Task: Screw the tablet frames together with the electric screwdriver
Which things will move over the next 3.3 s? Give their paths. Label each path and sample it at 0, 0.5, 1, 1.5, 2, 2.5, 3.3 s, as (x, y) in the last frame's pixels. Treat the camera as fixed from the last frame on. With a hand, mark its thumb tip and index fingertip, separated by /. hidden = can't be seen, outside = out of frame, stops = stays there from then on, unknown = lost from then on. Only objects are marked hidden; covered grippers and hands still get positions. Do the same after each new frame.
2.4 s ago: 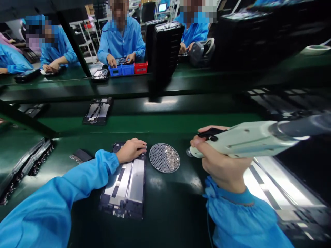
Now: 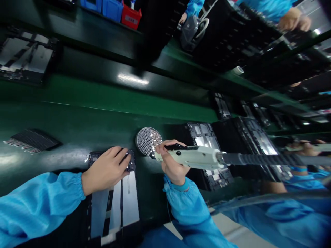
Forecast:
pale green electric screwdriver: (191, 157) (190, 152) (173, 148) (168, 147) (145, 136) (205, 147) (191, 146)
black tablet frame with silver panel: (114, 200) (114, 201) (114, 202) (114, 199) (123, 168) (122, 171) (114, 193)
left hand: (128, 171)/(130, 156) (130, 171)/(132, 155) (131, 172)/(132, 155) (129, 170)/(131, 154) (118, 162)/(123, 152) (120, 160)/(126, 150) (125, 167)/(129, 152)
right hand: (160, 149)/(166, 145) (152, 145)/(157, 139) (144, 145)/(148, 140) (138, 145)/(141, 142) (131, 140)/(136, 136) (188, 140)/(191, 133) (164, 142)/(170, 137)

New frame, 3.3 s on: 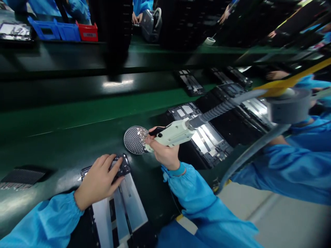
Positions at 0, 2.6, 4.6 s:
black tablet frame with silver panel: (115, 205) (100, 186) (44, 102)
black tablet frame with silver panel: (201, 134) (201, 134) (113, 131)
left hand: (121, 175)/(121, 159) (109, 194)/(115, 184) (94, 166)/(112, 140)
right hand: (146, 139)/(151, 132) (142, 132)/(146, 121) unknown

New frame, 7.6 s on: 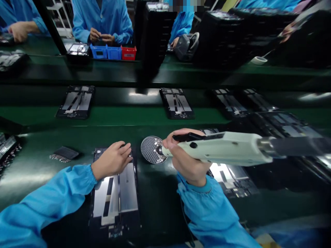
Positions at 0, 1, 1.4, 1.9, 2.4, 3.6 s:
pale green electric screwdriver: (220, 149) (154, 145) (155, 145) (192, 152) (197, 154) (171, 154)
black tablet frame with silver panel: (115, 193) (125, 201) (124, 201) (120, 197) (118, 197) (118, 194)
left hand: (131, 157)/(132, 152) (136, 173)/(137, 158) (136, 172)/(136, 158) (133, 173)/(136, 160) (132, 175)/(136, 162) (135, 175)/(135, 158)
right hand: (169, 141)/(174, 134) (136, 148)/(135, 140) (136, 147)/(135, 144) (164, 147)/(168, 141) (168, 149)/(173, 145) (148, 154)/(148, 144)

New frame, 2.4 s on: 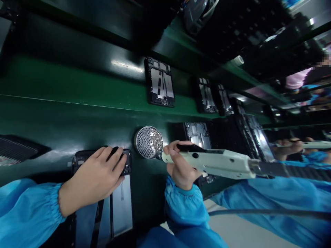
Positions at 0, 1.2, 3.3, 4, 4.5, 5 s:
pale green electric screwdriver: (212, 162) (217, 183) hidden (222, 128) (220, 128) (225, 126)
black tablet frame with silver panel: (102, 201) (103, 203) (99, 214) (53, 61) (22, 55) (22, 55)
black tablet frame with silver panel: (160, 82) (160, 82) (160, 82) (160, 82) (126, 67) (99, 124)
left hand: (121, 174)/(125, 158) (125, 175)/(125, 153) outside/(88, 239) (62, 87)/(60, 72) (112, 89)/(112, 78) (53, 150)/(81, 126)
right hand: (172, 149)/(180, 145) (156, 162)/(167, 154) unknown

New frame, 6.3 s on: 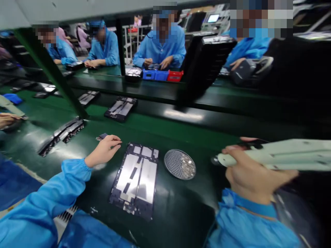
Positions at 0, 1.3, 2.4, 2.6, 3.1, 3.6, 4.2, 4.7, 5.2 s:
pale green electric screwdriver: (277, 156) (249, 152) (253, 169) (238, 172) (216, 170) (212, 171) (205, 154) (189, 153) (191, 154)
black tablet frame with silver panel: (136, 179) (135, 176) (136, 194) (136, 196) (136, 196) (135, 196) (137, 196) stops
left hand: (121, 145)/(123, 146) (154, 160)/(158, 153) (152, 171)/(155, 160) (153, 173)/(156, 162) (153, 174)/(157, 163) (153, 174)/(157, 162) (154, 175)/(159, 164) (156, 178)/(160, 165) (157, 178)/(160, 164)
right hand: (228, 144)/(249, 151) (217, 141)/(225, 140) (213, 160)/(224, 152) (201, 159)/(210, 156) (186, 161)/(192, 157) (183, 160)/(188, 159) (175, 148)/(181, 143) (167, 148)/(170, 146) unknown

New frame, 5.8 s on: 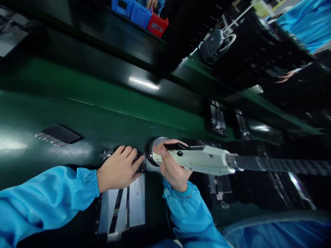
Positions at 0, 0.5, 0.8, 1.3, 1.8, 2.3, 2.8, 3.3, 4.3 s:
pale green electric screwdriver: (197, 159) (195, 157) (194, 156) (229, 180) (217, 176) (215, 174) (259, 197) (197, 174) (174, 161)
black tablet frame with silver panel: (123, 196) (122, 196) (122, 197) (120, 192) (120, 189) (120, 189) (122, 197) stops
left hand: (141, 172)/(142, 156) (141, 172)/(143, 155) (139, 171)/(142, 155) (136, 169)/(140, 154) (136, 169)/(139, 154) (135, 168)/(138, 154) (138, 170)/(140, 156) (142, 173)/(141, 157) (138, 186)/(136, 167)

